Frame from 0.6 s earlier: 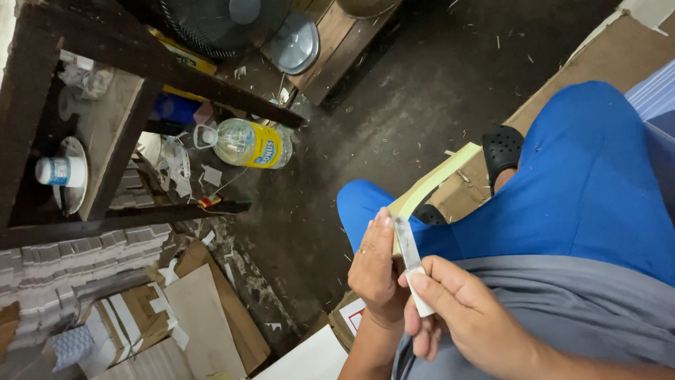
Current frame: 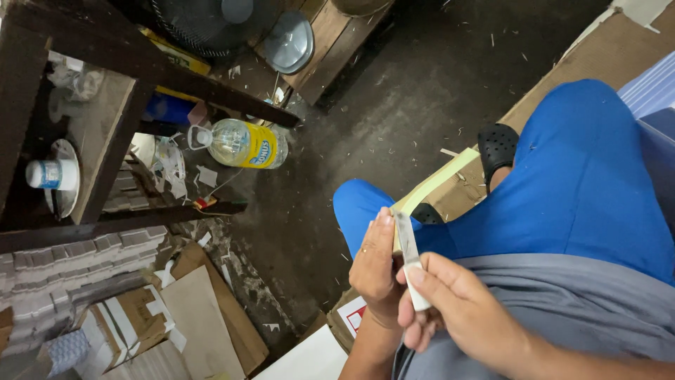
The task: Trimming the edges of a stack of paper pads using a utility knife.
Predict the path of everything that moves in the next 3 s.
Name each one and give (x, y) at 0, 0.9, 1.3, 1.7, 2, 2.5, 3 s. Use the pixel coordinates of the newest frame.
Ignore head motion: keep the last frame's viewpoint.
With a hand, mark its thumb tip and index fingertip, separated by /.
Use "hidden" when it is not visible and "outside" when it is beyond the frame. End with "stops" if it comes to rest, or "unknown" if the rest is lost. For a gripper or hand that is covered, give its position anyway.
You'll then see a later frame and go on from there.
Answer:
stack of pale yellow paper pads: (430, 187) (434, 184) (429, 197) (449, 214) stops
utility knife with white handle: (411, 261) (409, 249) (434, 242) (420, 240) (422, 250) (425, 263) (416, 252)
left hand: (402, 238)/(387, 214) (412, 241)/(396, 214) (403, 238)/(395, 216) (410, 249)/(411, 234) (412, 247)/(411, 226) stops
right hand: (417, 270)/(399, 277) (412, 263)/(395, 272) (438, 254)/(422, 266) (433, 245)/(419, 266) (432, 256)/(422, 276) (433, 269)/(425, 292) (431, 262)/(422, 284)

